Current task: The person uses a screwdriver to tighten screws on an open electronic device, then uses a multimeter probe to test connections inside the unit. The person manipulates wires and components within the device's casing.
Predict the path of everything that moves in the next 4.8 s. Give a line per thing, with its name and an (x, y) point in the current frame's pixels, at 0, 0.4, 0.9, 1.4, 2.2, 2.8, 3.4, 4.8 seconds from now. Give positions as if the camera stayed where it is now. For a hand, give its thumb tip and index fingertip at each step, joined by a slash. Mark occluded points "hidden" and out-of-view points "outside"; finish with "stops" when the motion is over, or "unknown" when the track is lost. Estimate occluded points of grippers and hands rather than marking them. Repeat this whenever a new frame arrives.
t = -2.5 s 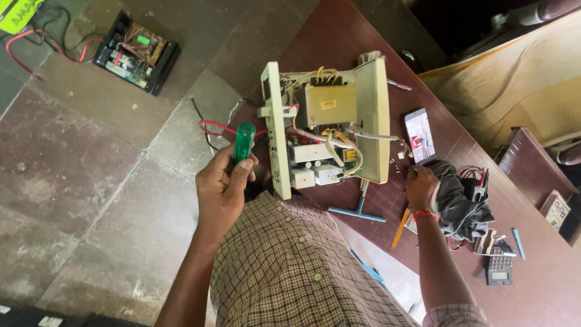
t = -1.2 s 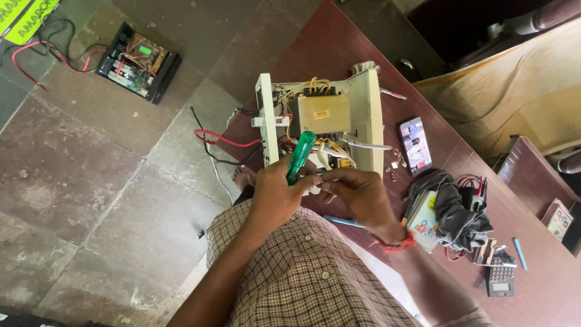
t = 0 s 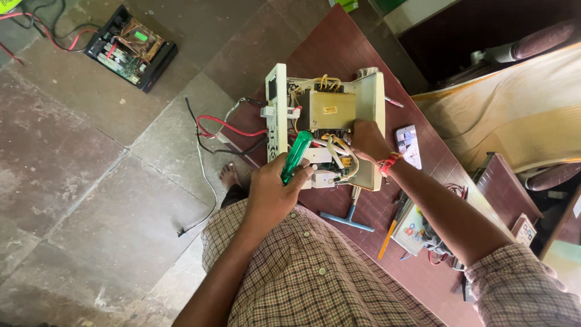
green-handled screwdriver: (294, 161) (299, 164) (338, 152) (311, 153) (294, 192) (313, 180) (330, 141) (351, 89)
white sleeved cable with connector: (356, 144) (356, 153) (361, 153) (360, 150) (365, 160) (364, 166) (393, 125) (372, 109)
left hand: (309, 169)/(304, 165) (314, 175)/(308, 169) (331, 164)/(332, 148) (317, 159)/(310, 159) (320, 202)/(318, 196) (342, 202)/(344, 185) (361, 144)/(356, 131) (369, 94)/(357, 92)
right hand: (354, 137)/(357, 136) (356, 139)/(357, 139) (358, 152)/(364, 143) (354, 145)/(350, 149) (359, 153)/(344, 159) (363, 162)/(351, 165) (396, 129)/(394, 130) (366, 153)/(358, 148)

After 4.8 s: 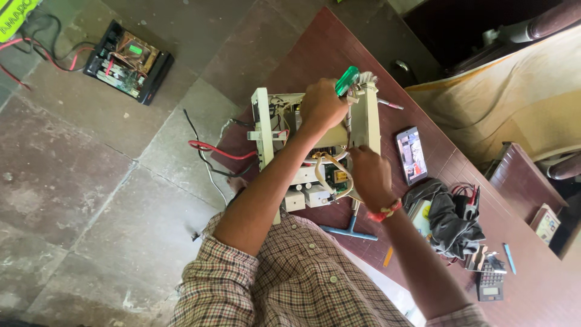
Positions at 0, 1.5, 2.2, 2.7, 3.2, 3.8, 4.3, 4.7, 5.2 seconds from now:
left hand: (353, 97)/(341, 96) (343, 70)/(348, 65) (344, 73)/(346, 68) (343, 72)/(344, 66) (345, 72)/(348, 67) (344, 79)/(344, 75) (347, 80)/(349, 76) stops
right hand: (356, 157)/(348, 153) (368, 145)/(364, 139) (366, 138)/(364, 139) (362, 137)/(360, 134) (363, 141)/(356, 137) (365, 142)/(368, 146) (366, 143)/(369, 144) stops

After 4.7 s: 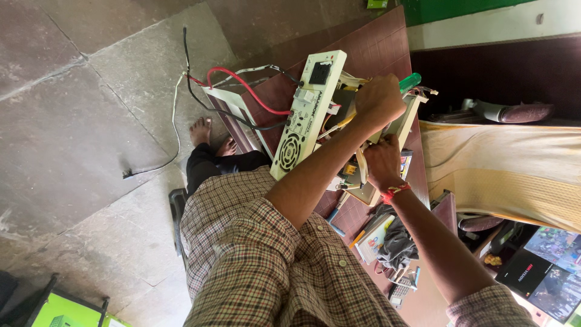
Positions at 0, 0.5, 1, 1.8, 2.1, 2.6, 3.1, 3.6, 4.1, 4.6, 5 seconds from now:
green-handled screwdriver: (374, 106) (371, 106) (371, 106) (382, 93) (379, 100) (437, 176) (425, 182) (414, 177) (389, 172) (386, 169) (385, 167)
white sleeved cable with connector: hidden hidden hidden (378, 127) (401, 151) stops
left hand: (393, 100)/(394, 95) (392, 102)/(391, 98) (389, 102)/(390, 99) (384, 107)/(379, 101) (391, 110)/(375, 107) (442, 194)/(447, 184) (408, 184)/(413, 178) (392, 176)/(392, 171) (367, 167)/(370, 163) (366, 166)/(369, 161) (365, 164)/(366, 159)
right hand: (366, 161)/(369, 163) (362, 162)/(364, 160) (363, 162)/(363, 161) (393, 171)/(386, 158) (413, 177)/(417, 167) (475, 221)/(496, 205) (447, 191)/(464, 183) (442, 188)/(456, 182) (414, 184)/(427, 178) (411, 180)/(422, 174) (412, 179)/(422, 172)

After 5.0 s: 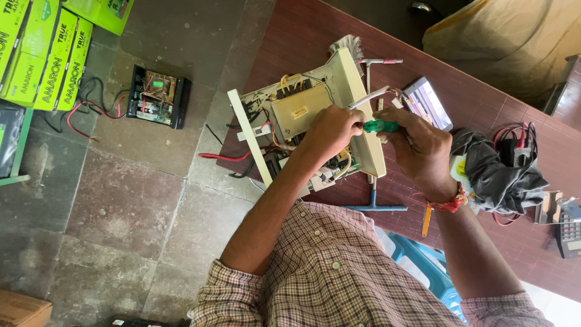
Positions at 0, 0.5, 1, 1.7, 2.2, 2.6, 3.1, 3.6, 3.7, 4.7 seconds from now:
right hand: (383, 127)/(385, 113) (375, 128)/(390, 110) (384, 136)/(386, 122) (380, 142)/(396, 129) (372, 143)/(373, 116) (380, 138)/(388, 110) (381, 134)/(371, 117) (375, 125)/(379, 109) (377, 121)/(396, 107) (376, 134)/(387, 106)

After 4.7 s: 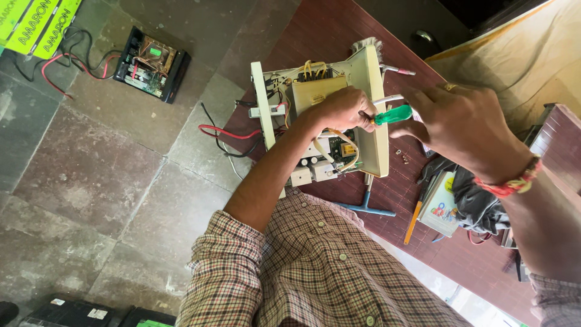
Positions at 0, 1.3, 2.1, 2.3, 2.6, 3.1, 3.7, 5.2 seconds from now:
right hand: (397, 129)/(412, 103) (397, 120)/(402, 105) (400, 120)/(405, 108) (394, 128)/(415, 108) (394, 129)/(419, 117) (392, 129)/(410, 109) (397, 124)/(409, 111) (398, 120)/(401, 103)

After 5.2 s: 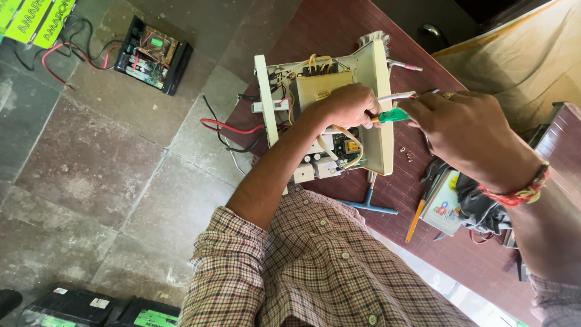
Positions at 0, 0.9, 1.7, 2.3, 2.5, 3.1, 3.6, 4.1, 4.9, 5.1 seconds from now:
green-handled screwdriver: (382, 117) (383, 123) (387, 121) (388, 123) (385, 132) (395, 132) (403, 198) (395, 190) (393, 182) (396, 180)
left hand: (370, 127)/(380, 122) (373, 133)/(379, 126) (382, 131)/(385, 119) (380, 136)/(384, 122) (377, 140)/(384, 125) (389, 135)/(390, 128) (395, 218)/(396, 192) (385, 215)/(390, 186) (383, 209)/(387, 182) (384, 204)/(388, 176)
right hand: (407, 118)/(411, 101) (400, 134)/(413, 114) (412, 125)/(427, 121) (403, 136)/(398, 123) (406, 142)/(397, 131) (397, 139)/(399, 134) (418, 220)/(423, 216) (410, 208)/(415, 206) (421, 198)/(416, 201) (410, 194)/(414, 187)

